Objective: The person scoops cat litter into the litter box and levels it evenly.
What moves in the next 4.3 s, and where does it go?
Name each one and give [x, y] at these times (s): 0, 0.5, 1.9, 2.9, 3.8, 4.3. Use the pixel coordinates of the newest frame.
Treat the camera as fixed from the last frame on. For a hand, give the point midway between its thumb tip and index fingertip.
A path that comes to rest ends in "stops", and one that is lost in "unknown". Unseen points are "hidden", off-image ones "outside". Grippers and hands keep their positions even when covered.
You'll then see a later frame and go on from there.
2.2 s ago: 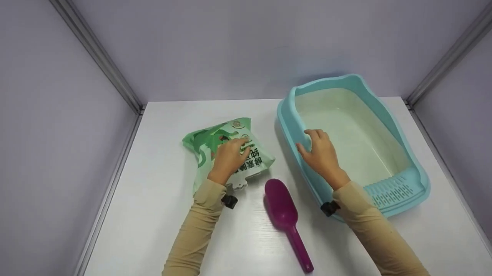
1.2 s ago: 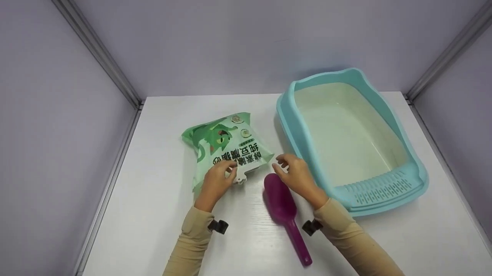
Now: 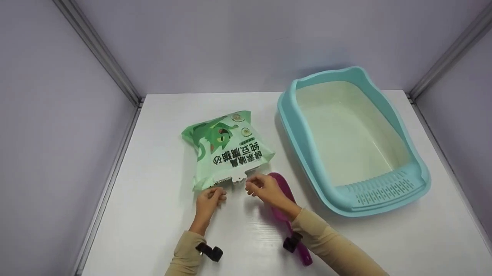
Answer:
white bag clip: [238, 176] [238, 176] [237, 175] [237, 177] [233, 186] [232, 190]
left hand: [223, 187] [212, 183] stops
right hand: [247, 183] [240, 192] [238, 178] [239, 181] [237, 192] [235, 195]

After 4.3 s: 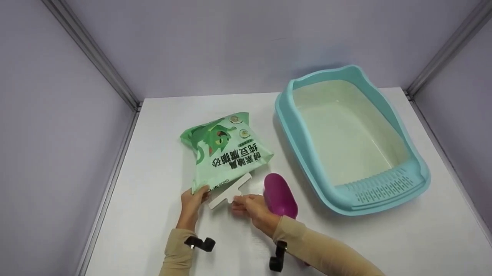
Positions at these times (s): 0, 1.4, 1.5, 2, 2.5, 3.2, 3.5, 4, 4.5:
white bag clip: [231, 192] [230, 203] stops
left hand: [209, 185] [209, 186] [209, 186] [209, 186] [209, 185] [209, 186] [209, 185] [204, 182] [198, 177]
right hand: [235, 197] [233, 204] [233, 204] [234, 206] [234, 207] [232, 210] [233, 207] [233, 204] [234, 200]

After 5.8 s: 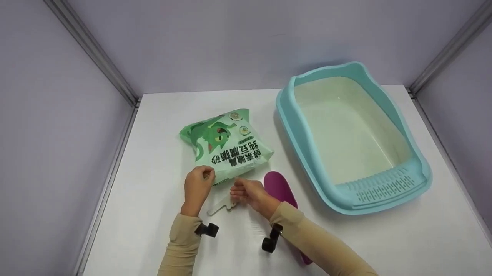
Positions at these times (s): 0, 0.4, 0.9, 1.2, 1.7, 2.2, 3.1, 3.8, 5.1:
left hand: [215, 169] [217, 172] [221, 174] [224, 174] [226, 175] [225, 174] [219, 161] [218, 156] [220, 156]
right hand: [235, 180] [237, 175] [236, 179] [236, 182] [237, 186] [237, 187] [242, 192] [242, 196] [268, 198]

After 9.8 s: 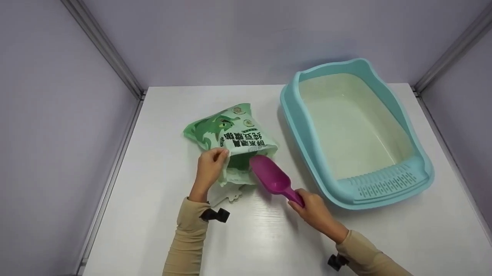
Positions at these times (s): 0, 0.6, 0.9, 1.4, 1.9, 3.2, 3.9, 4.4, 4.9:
purple plastic scoop: [278, 183] [276, 183] [276, 184] [274, 183] [271, 182] [262, 175] stops
right hand: [291, 198] [291, 197] [292, 199] [293, 199] [288, 196] [276, 191] [270, 187] [271, 189] [275, 191]

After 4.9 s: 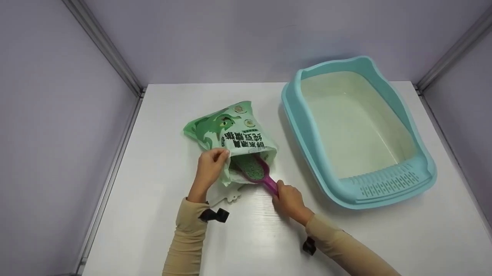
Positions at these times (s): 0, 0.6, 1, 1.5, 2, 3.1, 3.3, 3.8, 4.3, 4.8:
purple plastic scoop: [260, 175] [263, 177] [269, 185] [274, 181] [277, 180] [288, 170] [292, 165] [308, 152] [320, 146] [330, 139]
right hand: [277, 191] [282, 196] [293, 203] [300, 201] [304, 199] [316, 190] [321, 187] [335, 176] [343, 170] [354, 163]

